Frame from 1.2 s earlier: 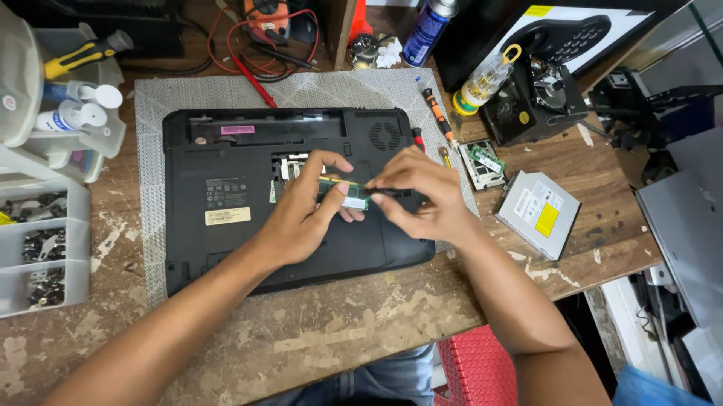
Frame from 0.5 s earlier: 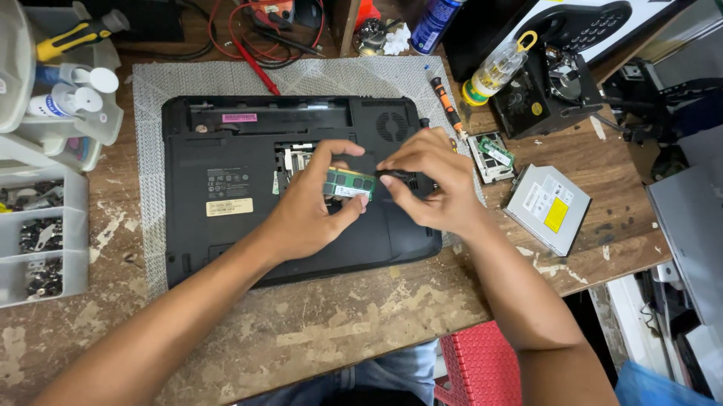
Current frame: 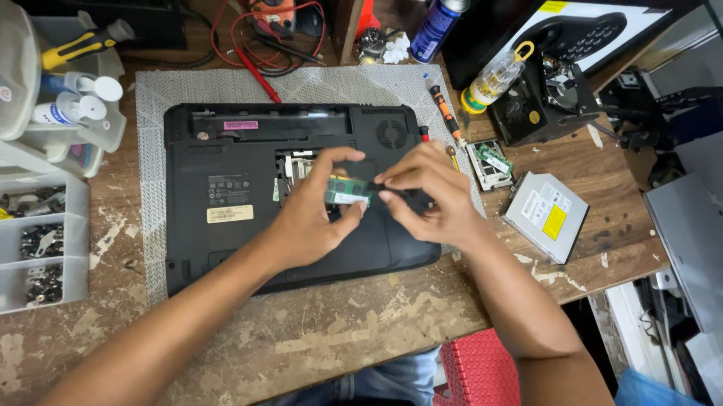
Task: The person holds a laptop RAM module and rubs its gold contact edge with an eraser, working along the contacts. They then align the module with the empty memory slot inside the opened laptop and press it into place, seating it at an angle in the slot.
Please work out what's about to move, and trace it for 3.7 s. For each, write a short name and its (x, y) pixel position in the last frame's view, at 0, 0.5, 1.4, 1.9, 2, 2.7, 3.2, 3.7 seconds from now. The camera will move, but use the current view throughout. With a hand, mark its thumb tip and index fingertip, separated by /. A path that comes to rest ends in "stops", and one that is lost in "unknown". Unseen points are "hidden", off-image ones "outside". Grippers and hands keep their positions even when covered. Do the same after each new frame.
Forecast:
green laptop RAM module: (348, 192) (343, 189) (352, 204) (348, 202) (349, 201) (362, 221) (359, 183) (366, 201)
thin black pen-style eraser: (392, 188) (386, 204) (377, 199) (391, 204) (392, 203) (382, 207) (396, 195) (391, 204)
left hand: (355, 205)/(358, 155) (352, 204)/(355, 144) (359, 222)/(369, 158) (353, 220)/(361, 148) (357, 220)/(364, 147) (355, 228)/(377, 160) (360, 194)/(354, 156) (354, 206)/(365, 154)
right hand: (380, 191)/(380, 190) (374, 202)/(367, 203) (370, 199)/(359, 202) (375, 208)/(375, 206) (376, 208)/(375, 207) (366, 209)/(367, 207) (387, 199)/(382, 203) (374, 202)/(372, 203)

